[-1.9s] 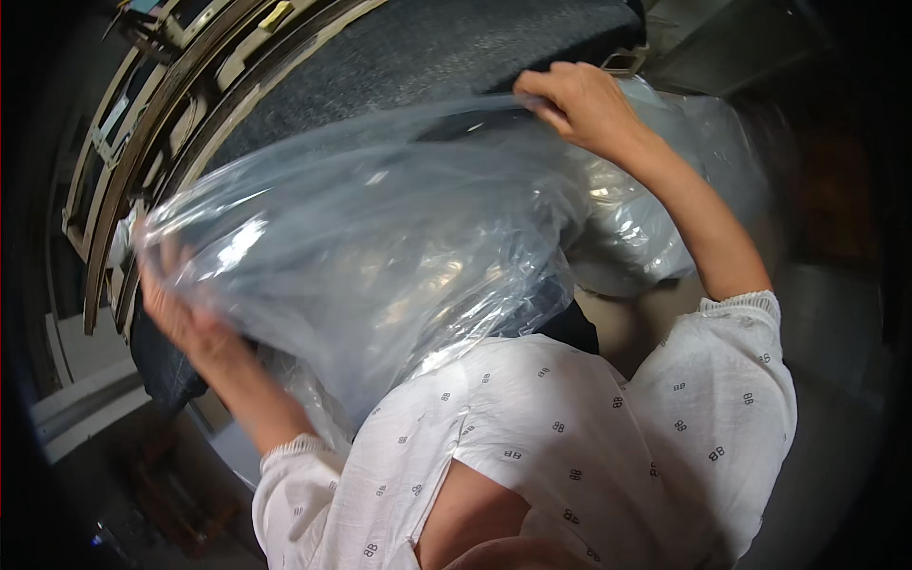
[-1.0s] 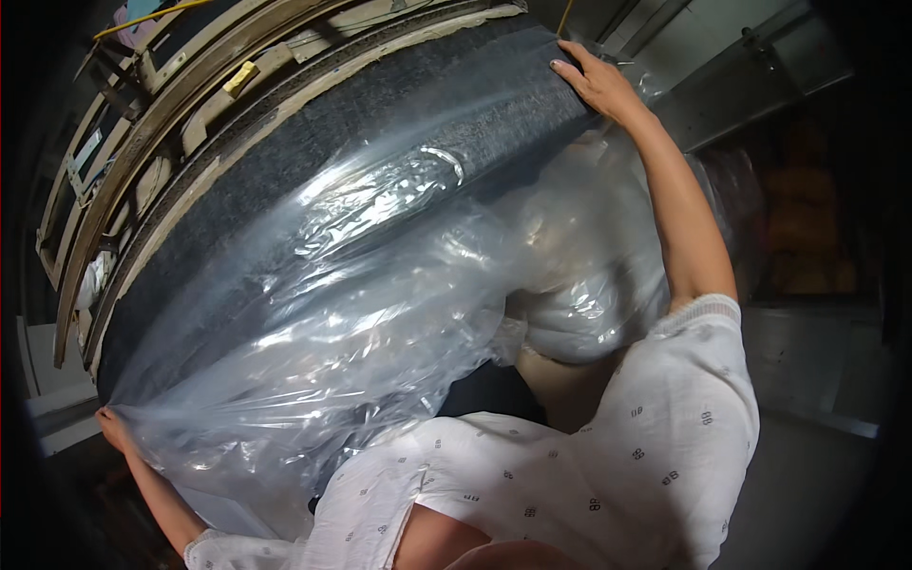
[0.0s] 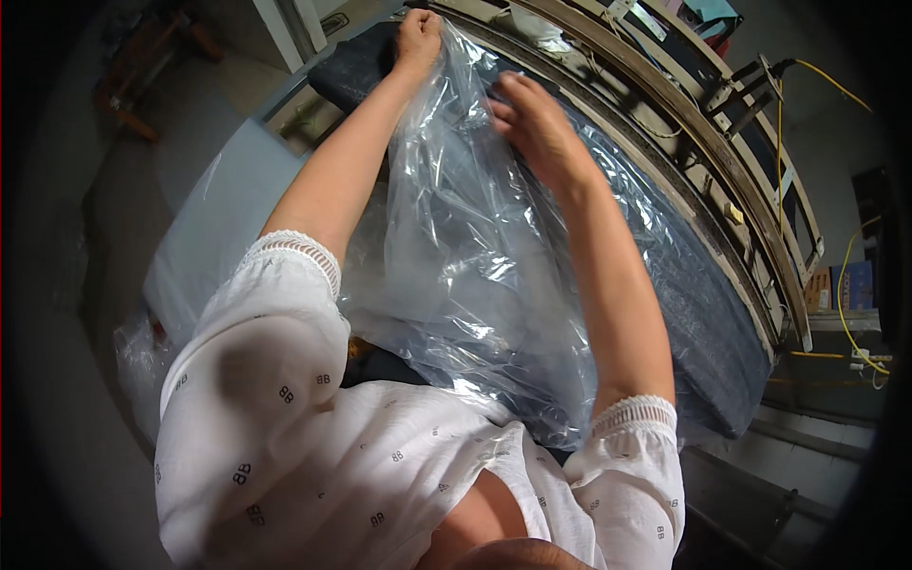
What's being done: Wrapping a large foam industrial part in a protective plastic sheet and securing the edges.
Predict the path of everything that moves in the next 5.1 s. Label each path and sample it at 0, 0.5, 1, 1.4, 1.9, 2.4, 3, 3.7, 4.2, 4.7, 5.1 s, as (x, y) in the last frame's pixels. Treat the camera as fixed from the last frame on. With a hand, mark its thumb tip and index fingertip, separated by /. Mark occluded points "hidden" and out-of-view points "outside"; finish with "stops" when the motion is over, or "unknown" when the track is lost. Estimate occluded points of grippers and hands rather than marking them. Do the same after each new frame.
large clear plastic bag: (520, 249) (595, 336) (635, 367) (615, 330) (581, 303) (576, 331) (570, 271) (567, 243) (567, 242) (551, 240) (573, 290)
left hand: (438, 17)/(434, 19) (432, 12)/(427, 9) (374, 46)/(371, 39) (324, 29)/(317, 27) (227, 34)/(232, 30) (201, 129)/(205, 122) (432, 15)/(427, 11) (414, 8)/(409, 15) (461, 27)/(459, 34) (433, 100)/(424, 88) (477, 216)/(518, 182)
right hand: (509, 75)/(492, 78) (734, 547)/(741, 535) (768, 423)/(787, 418) (755, 383)/(762, 385) (726, 337)/(738, 319) (731, 310)/(738, 306) (770, 336)/(769, 336) (776, 334)/(776, 342) (774, 336)/(769, 342) (775, 332)/(786, 325) (589, 179)/(587, 161)

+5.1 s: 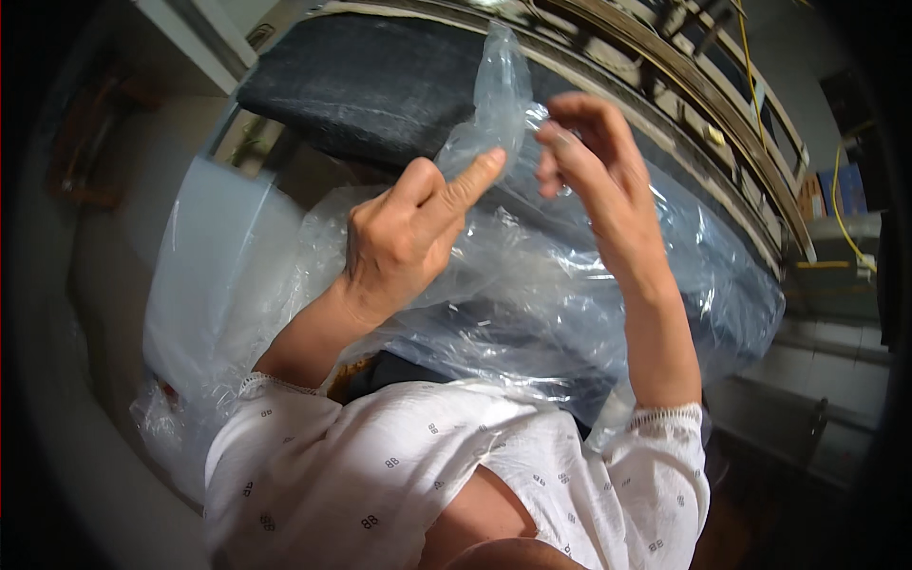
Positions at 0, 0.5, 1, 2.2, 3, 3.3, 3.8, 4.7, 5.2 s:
large clear plastic bag: (570, 264) (587, 279) (589, 270) (596, 293) (607, 340) (611, 333) (591, 290) (671, 340) (674, 380)
left hand: (449, 199)/(486, 154) (539, 192)/(521, 165) (533, 157)/(531, 171) (469, 174)/(468, 193) (459, 171)/(475, 158) (488, 259)/(480, 210) (295, 81)/(298, 71) (649, 435)/(673, 413) (623, 399)/(655, 315)
right hand: (565, 136)/(558, 116) (580, 190)/(565, 188) (627, 209)/(604, 220) (623, 266)/(642, 259) (648, 291)/(663, 256) (689, 280)/(693, 262) (749, 351)/(767, 357) (717, 401)/(718, 369) (710, 411)/(724, 362)

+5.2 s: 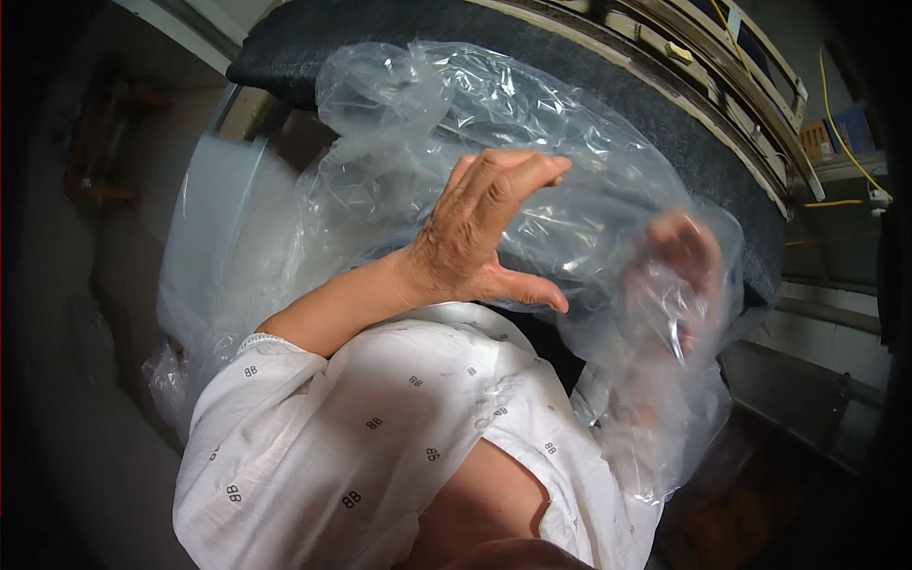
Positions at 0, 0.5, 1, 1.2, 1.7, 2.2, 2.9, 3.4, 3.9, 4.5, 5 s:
large clear plastic bag: (549, 199) (470, 219) (375, 94) (404, 89) (426, 73) (486, 74) outside (444, 141) (561, 174) (605, 191) (593, 193)
left hand: (564, 297)/(570, 177) (542, 405)/(550, 403) (442, 137)/(418, 112) (489, 267)/(489, 261) (496, 251)/(500, 236) (426, 222)/(428, 209) outside (434, 10)/(448, 59) (462, 86)/(457, 119) (466, 182)/(451, 173) (414, 200)/(412, 191)
right hand: (678, 311)/(681, 235) (428, 128)/(423, 108) outside outside outside unknown

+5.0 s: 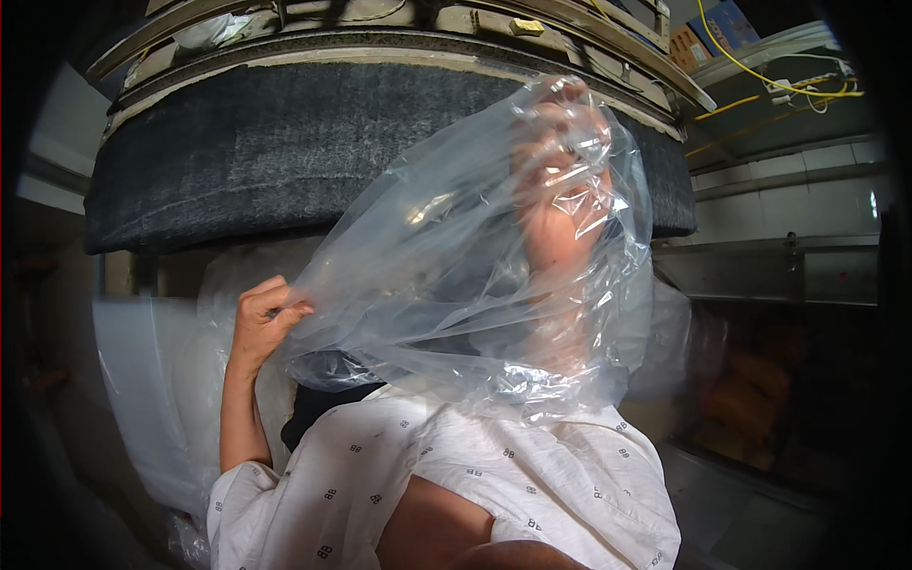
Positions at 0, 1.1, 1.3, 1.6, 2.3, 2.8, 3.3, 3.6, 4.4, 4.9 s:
large clear plastic bag: (484, 256) (534, 322) (476, 277) (455, 230) (470, 245) (519, 239) (522, 210) (494, 218) (497, 227) (486, 228)
left hand: (312, 312)/(305, 302) (568, 134)/(599, 77) outside unknown
right hand: (607, 129)/(594, 99) (661, 197)/(652, 158) (634, 248)/(578, 207) (706, 210)/(677, 182) (695, 247)/(650, 207) (642, 284)/(632, 233) (652, 219)/(647, 221) (641, 226)/(641, 222) (684, 214)/(676, 212) (600, 282)/(622, 277)

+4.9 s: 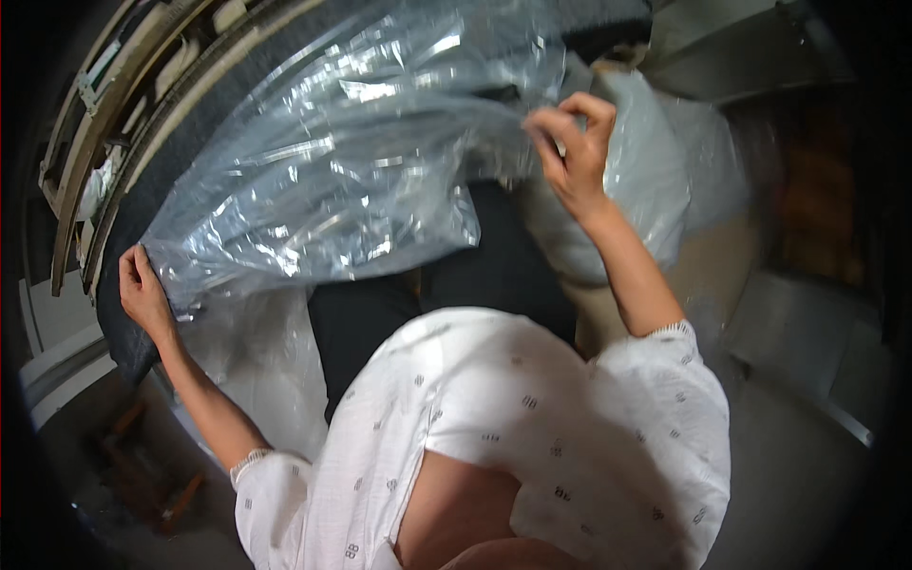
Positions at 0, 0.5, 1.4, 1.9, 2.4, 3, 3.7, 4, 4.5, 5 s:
large clear plastic bag: (356, 164) (339, 138) (306, 148) (294, 135) (295, 139) (275, 142) (319, 176) (247, 224) (276, 289) (333, 210)
left hand: (137, 251)/(138, 251) (141, 253)/(142, 252) (104, 346)/(103, 334) (104, 209)/(107, 207) (105, 222)/(110, 227) (96, 273)/(99, 267) (230, 316)/(234, 281) (86, 391)/(80, 377) (289, 246)/(309, 121) (81, 250)/(88, 247)
right hand: (536, 135)/(551, 115) outside outside outside outside outside outside (412, 57)/(396, 89) (457, 192)/(451, 184) (707, 88)/(712, 84)

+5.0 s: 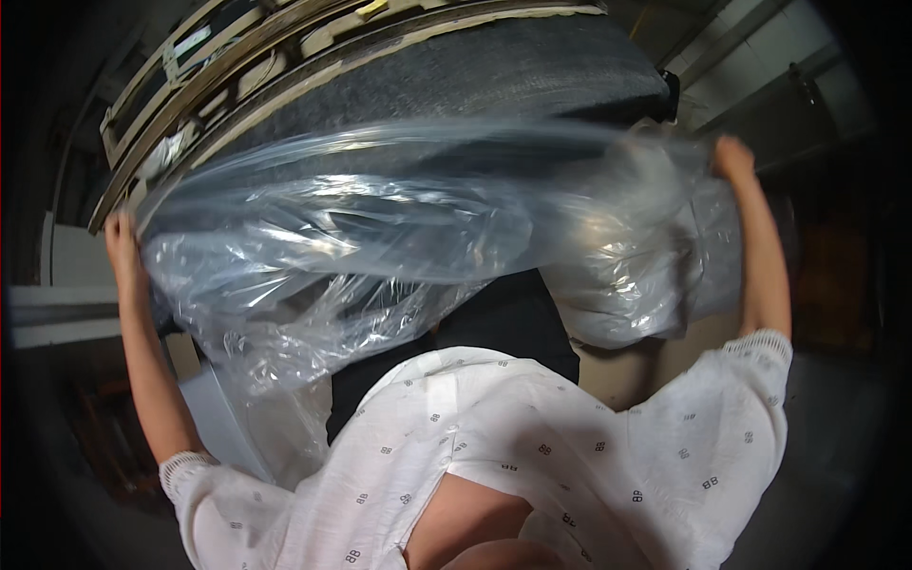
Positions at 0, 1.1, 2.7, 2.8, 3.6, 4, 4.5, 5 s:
large clear plastic bag: (378, 235) (419, 176) (280, 192) stops
large clear plastic bag: hidden hidden (663, 233) (631, 219) (297, 341) (280, 329) (262, 324) (247, 333)
left hand: (123, 212)/(129, 212) (264, 178)/(272, 155) (517, 208)/(520, 203) (439, 173)/(431, 169) (198, 383)/(194, 373) (175, 244)/(170, 242) (143, 254)/(151, 244) (121, 271)/(122, 261)
right hand: (716, 155)/(721, 150) (680, 115)/(675, 122) (709, 217)/(713, 189) (697, 214)/(691, 175) (268, 251)/(248, 222) (290, 242)/(262, 210) (288, 245)/(264, 206) (244, 228)/(201, 179)

